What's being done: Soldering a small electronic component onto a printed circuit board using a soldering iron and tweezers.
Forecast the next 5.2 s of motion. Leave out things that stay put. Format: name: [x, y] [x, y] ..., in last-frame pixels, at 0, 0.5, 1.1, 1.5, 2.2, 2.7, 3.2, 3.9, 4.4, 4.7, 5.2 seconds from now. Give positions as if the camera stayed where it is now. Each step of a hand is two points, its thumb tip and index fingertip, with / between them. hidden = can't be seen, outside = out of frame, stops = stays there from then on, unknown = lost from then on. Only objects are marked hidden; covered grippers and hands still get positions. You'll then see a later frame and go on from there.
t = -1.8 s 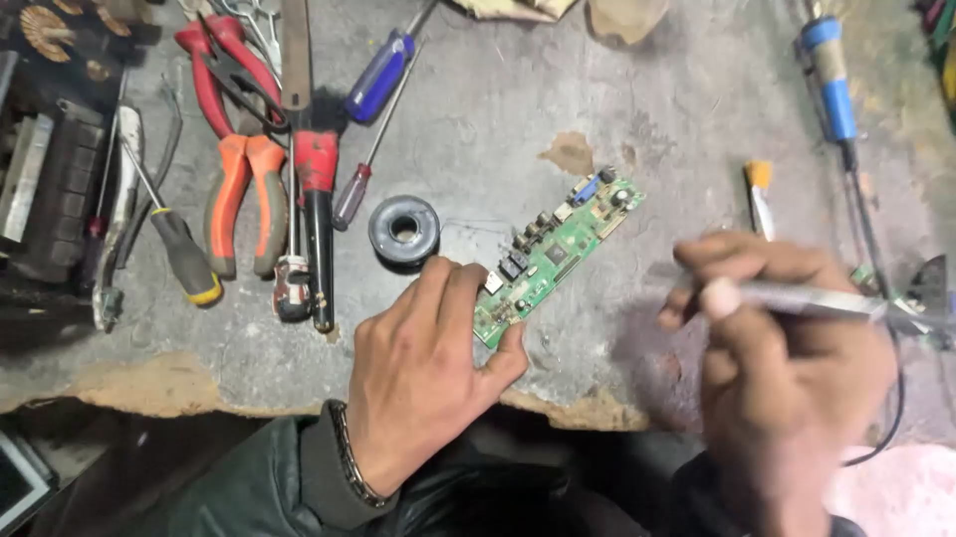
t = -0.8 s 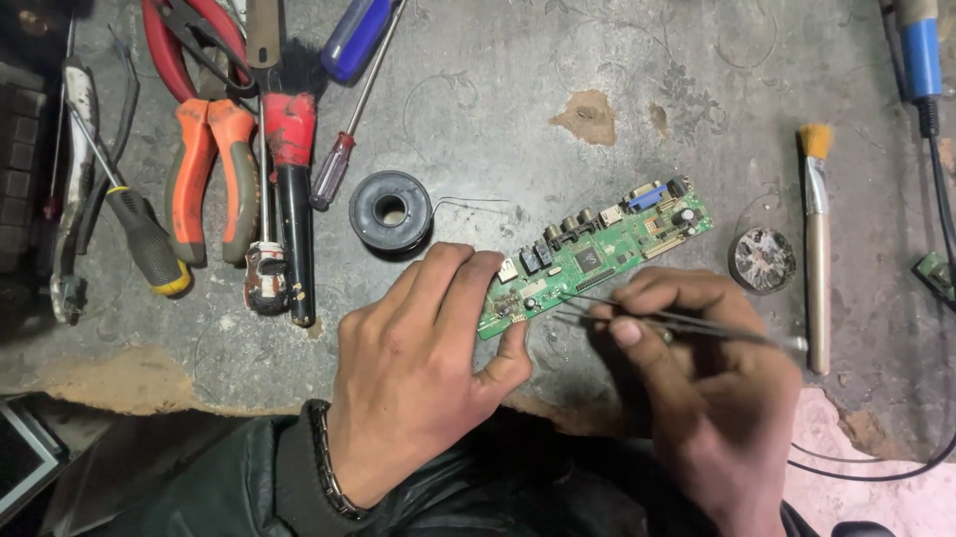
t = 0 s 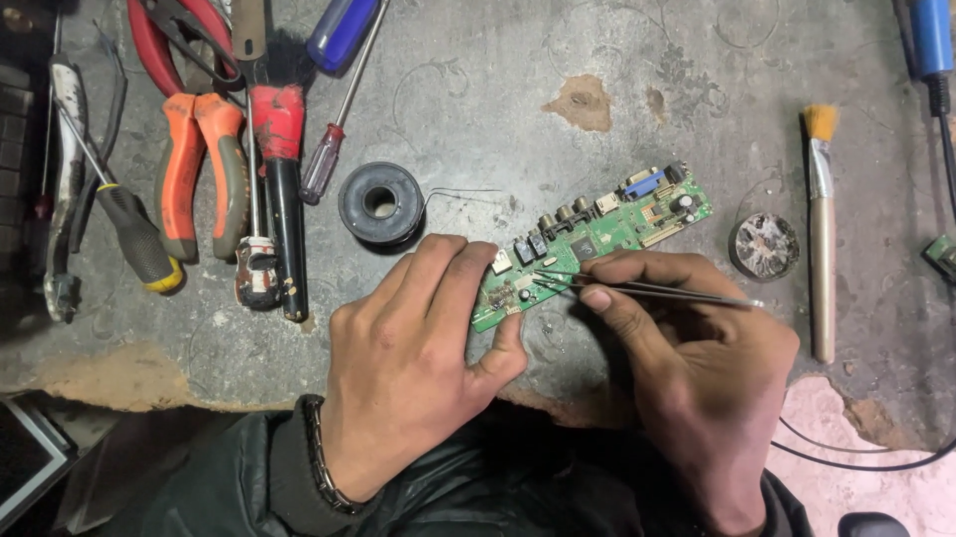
green circuit board: [583, 252] [584, 253] [582, 255] [579, 250] [579, 249] [579, 250] [574, 252] [582, 263] [580, 263] [581, 264] [590, 270]
metal tweezers: [645, 289] [641, 291] [697, 320] [745, 352] [744, 354] [737, 357] [664, 378] [655, 372] [648, 370] [667, 372] [715, 354]
tiny electronic chip: [544, 324] [544, 324] [544, 324] [544, 324] [544, 324] [544, 324] [544, 324] [544, 324] [544, 324] [545, 339] [593, 317]
right hand: [588, 287]/[602, 272] [582, 288]/[590, 276] [641, 312]/[652, 304] [684, 336]/[702, 334] [683, 337]/[705, 339] [671, 336]/[690, 341] [605, 367]/[626, 356] [597, 357]/[614, 352] [589, 356]/[602, 346] [604, 358]/[620, 352] [658, 331]/[671, 334]

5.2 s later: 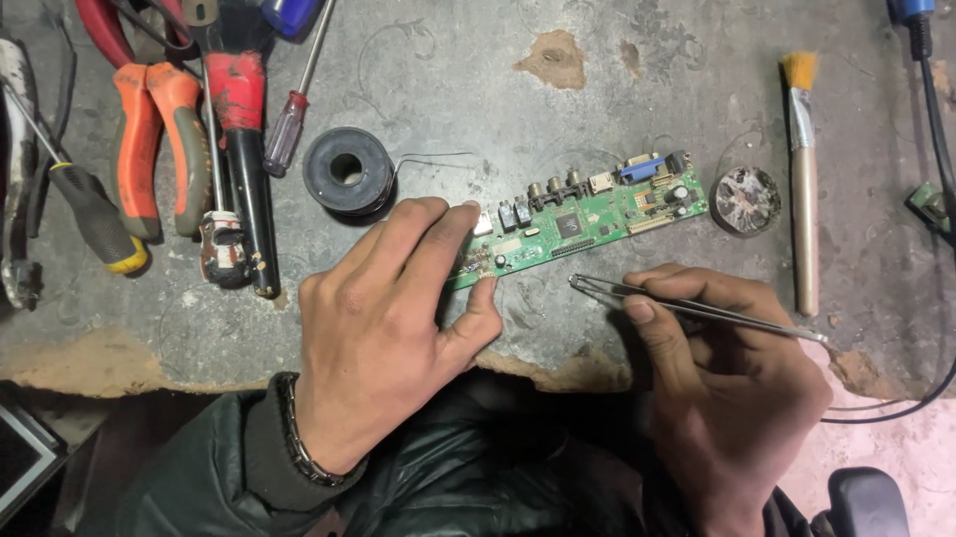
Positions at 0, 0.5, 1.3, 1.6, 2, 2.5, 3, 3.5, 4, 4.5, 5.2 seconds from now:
green circuit board: [569, 228] [565, 225] [562, 223] [562, 222] [563, 221] [562, 221] [562, 221] [562, 221] [553, 213] stops
metal tweezers: [699, 309] [687, 346] [664, 349] [714, 329] [706, 323] [713, 327] [716, 324] [716, 331] [667, 336] [691, 322] [643, 325]
left hand: [487, 267]/[469, 214] [482, 268]/[463, 215] [480, 267]/[462, 214] [482, 265]/[460, 214] [482, 267]/[460, 216] [485, 269]/[460, 215] [485, 268]/[461, 214] [483, 268]/[462, 215] [476, 262]/[453, 214] [474, 256]/[451, 208] [472, 259]/[453, 205]
right hand: [642, 290]/[655, 292] [629, 336]/[654, 328] [605, 339]/[625, 333] [653, 309]/[677, 310] [643, 301]/[663, 301] [650, 302]/[681, 304] [655, 299]/[683, 304] [651, 308]/[691, 310] [604, 324]/[635, 321] [638, 309]/[671, 306] [606, 323]/[626, 307]

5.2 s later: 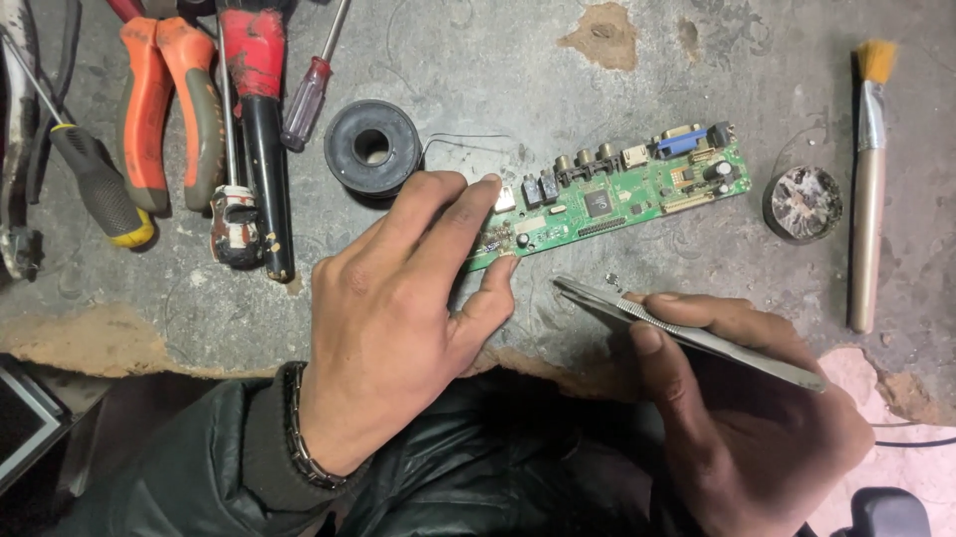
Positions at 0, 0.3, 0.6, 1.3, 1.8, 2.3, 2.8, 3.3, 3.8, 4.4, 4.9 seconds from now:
green circuit board: [597, 206] [600, 202] [601, 186] [586, 164] stops
metal tweezers: [690, 334] [769, 326] [777, 316] [767, 308] [726, 241] [734, 253] [755, 298] [770, 306] [747, 313] [766, 310] [763, 305]
left hand: [506, 251]/[490, 191] [512, 251]/[490, 186] [515, 251]/[489, 183] [508, 239]/[476, 169] stops
right hand: [648, 328]/[672, 312] [724, 305]/[746, 302] [727, 296]/[752, 294] [724, 295]/[748, 281] [676, 233]/[682, 230] [683, 243]/[692, 243] [704, 296]/[712, 285] [720, 305]/[738, 293] [693, 304]/[704, 305] [712, 295]/[722, 297] [713, 292]/[712, 295]

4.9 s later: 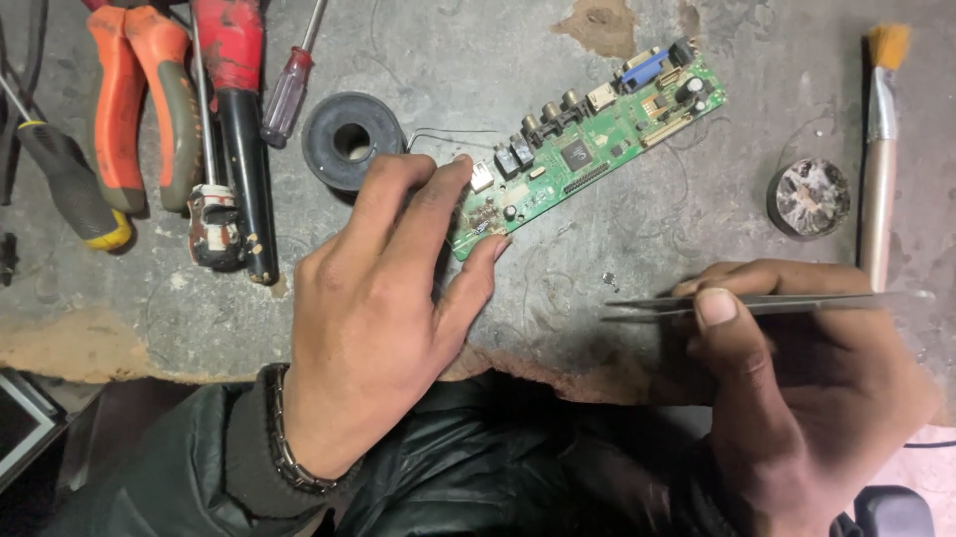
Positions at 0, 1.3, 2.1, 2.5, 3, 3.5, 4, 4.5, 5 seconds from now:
green circuit board: [577, 158] [585, 165] [588, 164] [590, 162] [589, 162] [586, 163] [490, 214] [569, 142] [662, 57]
metal tweezers: [768, 304] [759, 298] [769, 292] [790, 279] [787, 269] [770, 221] [574, 109] outside outside
left hand: [499, 240]/[463, 169] [497, 241]/[470, 168] [500, 237]/[473, 165] [501, 236]/[473, 163] [502, 238]/[472, 162] [502, 238]/[467, 164] [497, 240]/[462, 164] [494, 237]/[461, 174] [471, 249]/[478, 215]
right hand: [715, 290]/[714, 293] [708, 282]/[707, 281] [722, 270]/[723, 282] [744, 265]/[762, 261] [748, 260]/[782, 230] [732, 231]/[781, 143] [511, 160]/[527, 39] outside outside

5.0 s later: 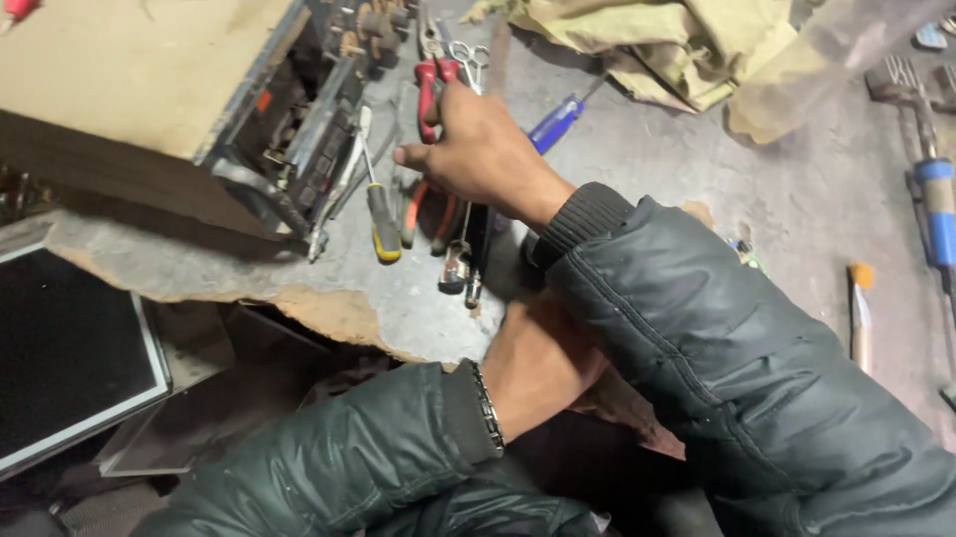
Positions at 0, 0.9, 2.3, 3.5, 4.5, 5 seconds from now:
green circuit board: [745, 254] [693, 291] [691, 290] [700, 304] [694, 301] [691, 295]
metal tweezers: [452, 138] [401, 178] stops
blue-handled soldering iron: [934, 173] [934, 173] [933, 183] outside [828, 457] [832, 496]
left hand: [602, 330]/[609, 311] [637, 329]/[622, 277] [635, 331]/[616, 277] [635, 329]/[629, 279] [625, 325]/[629, 277] [629, 316]/[629, 275]
right hand: [393, 155]/[432, 134] [835, 359]/[835, 358] [939, 227]/outside outside [855, 495]/[885, 478] outside/[890, 513]

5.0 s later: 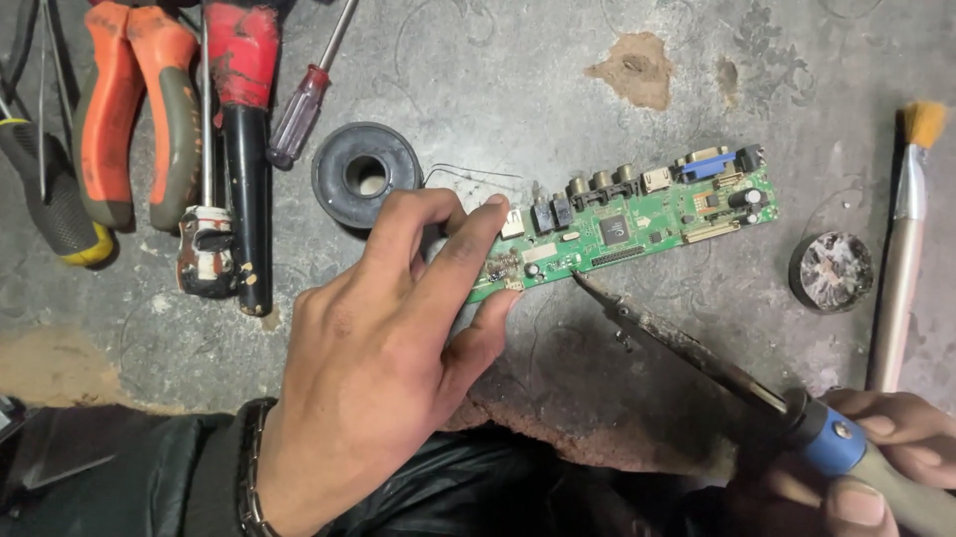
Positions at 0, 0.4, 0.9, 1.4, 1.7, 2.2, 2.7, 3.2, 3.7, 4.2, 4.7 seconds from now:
blue-handled soldering iron: [829, 439] [828, 441] [822, 434] [886, 401] [857, 378] [852, 373] [842, 369] [844, 373] [856, 377] [848, 378] [844, 374]
left hand: [510, 285]/[501, 212] [514, 289]/[498, 218] [517, 290]/[503, 219] [521, 290]/[501, 212] [515, 298]/[496, 218] [514, 298]/[494, 217] [514, 298]/[494, 218] [515, 301]/[495, 221] [512, 301]/[494, 218] [517, 304]/[487, 224] [522, 308]/[494, 234]
right hand: [869, 493]/[907, 454] [845, 488]/[908, 457] [825, 461]/[897, 449] outside/[918, 535] [913, 448]/[937, 378] [911, 437]/[920, 384] [911, 427]/[910, 387] [905, 432]/[923, 400] [917, 444]/[931, 384] [887, 394]/[907, 432] [900, 440]/[927, 380]

